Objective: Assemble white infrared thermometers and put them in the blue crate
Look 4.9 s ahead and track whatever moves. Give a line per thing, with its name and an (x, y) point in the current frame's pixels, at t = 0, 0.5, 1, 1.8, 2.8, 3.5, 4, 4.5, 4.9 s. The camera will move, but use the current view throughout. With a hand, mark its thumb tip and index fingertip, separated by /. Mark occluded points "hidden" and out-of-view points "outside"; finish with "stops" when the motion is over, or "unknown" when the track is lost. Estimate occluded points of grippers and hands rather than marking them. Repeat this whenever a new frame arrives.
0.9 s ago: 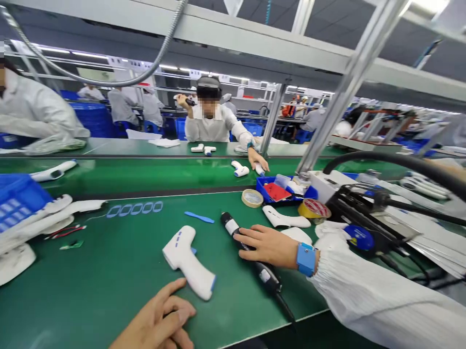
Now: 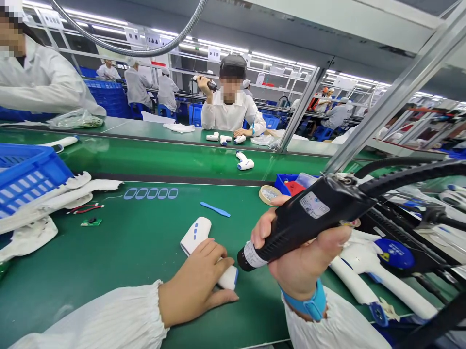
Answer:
white infrared thermometer body with blue trigger: (202, 248) (202, 247) (202, 247) (195, 246) (224, 178) (166, 247) (167, 244) (192, 222) (183, 206)
black electric screwdriver: (302, 221) (275, 219) (288, 233) (284, 277) (288, 265) stops
blue plastic pry tool: (215, 208) (215, 208) (215, 208) (215, 208) (247, 254) (246, 250) (248, 251) (269, 229) (258, 232)
blue oval end cap: (236, 277) (236, 278) (236, 279) (222, 291) hidden (220, 261) (216, 258) (239, 252) (236, 256)
left hand: (240, 302)/(236, 267) (240, 303)/(233, 270) (239, 297)/(232, 271) (223, 304)/(225, 280) (257, 192)/(254, 188) (219, 269)/(217, 251) (217, 266)/(215, 244) (223, 248)/(252, 229) (204, 231)/(224, 223)
right hand: (354, 229)/(276, 204) (308, 228)/(253, 209) (324, 239)/(258, 213) (288, 256)/(263, 259) (256, 261)/(257, 258) (255, 246)/(253, 256) (256, 247)/(254, 259) (255, 232)/(250, 241) (248, 244)/(239, 253)

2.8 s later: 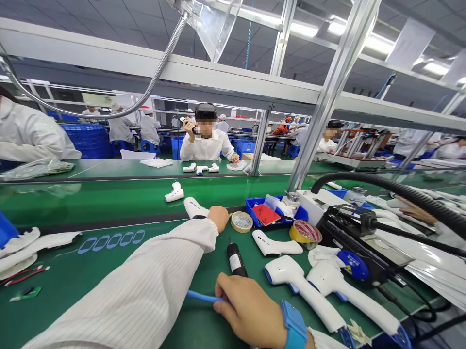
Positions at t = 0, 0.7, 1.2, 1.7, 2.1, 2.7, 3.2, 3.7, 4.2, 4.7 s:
white infrared thermometer body with blue trigger: (197, 210) (121, 308) (123, 303) (153, 269) (149, 250) (144, 265) (139, 268) (128, 298) (129, 298) (133, 297)
blue plastic pry tool: (206, 298) (201, 294) (201, 295) (217, 266) (214, 271) (198, 264) (191, 273) (189, 293) (200, 284) (189, 312)
blue oval end cap: hidden (181, 313) (176, 311) (198, 299) (192, 304) (183, 313) (182, 311) (166, 304) (176, 308) (182, 320)
left hand: (227, 222)/(225, 217) (178, 325)/(179, 300) (176, 321)/(178, 292) (182, 295)/(210, 267) (168, 277)/(192, 263) (148, 296)/(196, 258) (154, 292)/(197, 257) (173, 313)/(183, 268) (174, 322)/(188, 293) (178, 328)/(187, 297)
right hand: (219, 304)/(219, 301) (212, 287)/(213, 300) (213, 288)/(213, 302) (207, 272)/(205, 282) (206, 285)/(199, 299) (179, 283)/(181, 286) (181, 288)/(187, 296) (198, 283)/(197, 305) (207, 279)/(209, 294) (195, 303)/(199, 321)

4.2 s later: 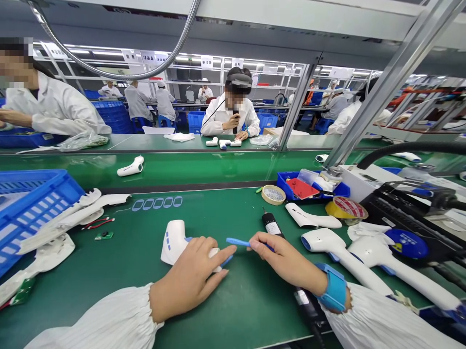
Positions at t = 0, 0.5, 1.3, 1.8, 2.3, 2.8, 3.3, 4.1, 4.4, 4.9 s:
white infrared thermometer body with blue trigger: (180, 248) (183, 248) (181, 241) (176, 243) (169, 239) (172, 239) (172, 226) (180, 234) (182, 239) (180, 257)
blue plastic pry tool: (246, 243) (238, 264) (223, 248) (220, 246) (241, 233) stops
blue oval end cap: (226, 260) (231, 268) (226, 254) stops
small yellow-green sticker: hidden hidden hidden hidden hidden (210, 239) (213, 226) (216, 212) (232, 205) (256, 192)
left hand: (224, 270)/(232, 250) (227, 275)/(230, 253) (222, 260)/(219, 251) (219, 257)/(216, 244) (213, 257)/(213, 240) (214, 259)/(212, 243) (209, 250)/(210, 237) (195, 225)/(192, 209) (189, 240)/(184, 220) (181, 273)/(174, 239)
right hand: (251, 240)/(252, 253) (240, 258)/(245, 272) (223, 247)/(225, 252) (225, 241)/(228, 245) (209, 243)/(209, 241) (215, 242)/(215, 241) (217, 246)/(218, 240) (218, 212)/(219, 207) (231, 203)/(231, 194) (183, 279)/(173, 254)

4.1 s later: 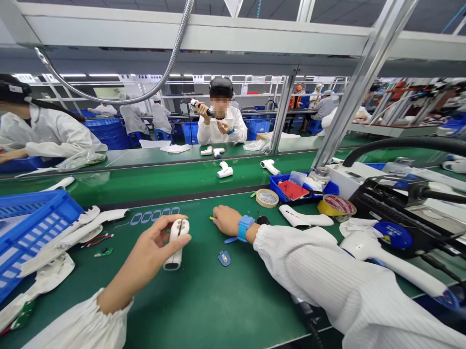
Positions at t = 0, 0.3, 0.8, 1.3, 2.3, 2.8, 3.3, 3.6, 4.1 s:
white infrared thermometer body with blue trigger: (176, 242) (178, 248) (176, 265) (172, 283) (150, 297) (126, 306) (188, 280) (183, 330) (191, 302)
white thermometer shell half: hidden hidden (185, 268) (180, 281) (182, 291) (196, 236) (195, 227) stops
small yellow-green sticker: (213, 220) (228, 211) (251, 197) stops
left hand: (190, 233)/(187, 218) (184, 248)/(180, 229) (178, 281)/(170, 248) (177, 333)/(174, 301) (128, 337)/(119, 329) outside outside/(182, 339) (171, 275)/(181, 268) (187, 269)/(199, 275)
right hand: (214, 220)/(215, 214) (226, 209)/(226, 201) (179, 285)/(169, 261) (170, 314)/(173, 304) (191, 313)/(185, 317) (209, 247)/(200, 240) (184, 293)/(186, 289) (201, 346)/outside (209, 289)/(204, 283)

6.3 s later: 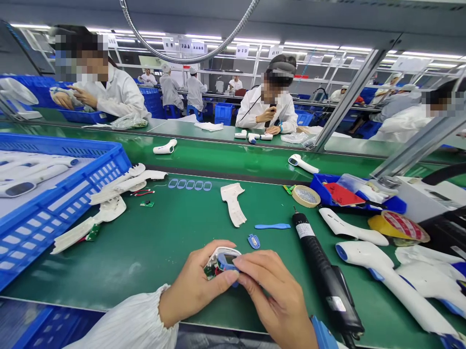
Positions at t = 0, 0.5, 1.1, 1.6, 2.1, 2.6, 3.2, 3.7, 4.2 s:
left hand: (235, 270)/(234, 248) (234, 269)/(235, 249) (232, 266)/(235, 254) (221, 235)/(227, 243) (222, 237)/(225, 239) (222, 237)/(225, 240) (222, 237)/(223, 237) (224, 239)/(225, 238) (224, 240)/(226, 241)
right hand: (245, 273)/(233, 265) (243, 274)/(232, 269) (238, 272)/(230, 264) (259, 266)/(253, 258) (254, 265)/(250, 265) (254, 260)/(249, 258) (251, 259)/(248, 257) (250, 257)/(249, 257) (246, 252)/(243, 249)

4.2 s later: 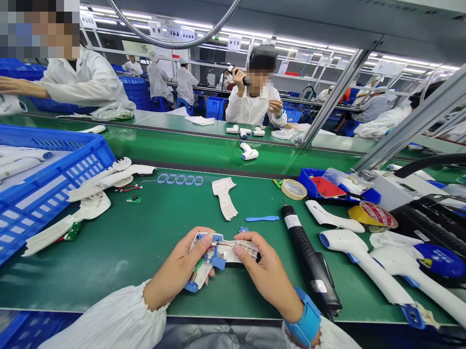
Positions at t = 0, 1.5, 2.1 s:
white infrared thermometer body with blue trigger: (217, 255) (219, 258) (197, 240)
left hand: (215, 233)/(217, 234) (220, 248)/(221, 238) (194, 233)/(194, 222)
right hand: (237, 244)/(234, 241) (238, 268)/(232, 247) (222, 208)/(225, 192)

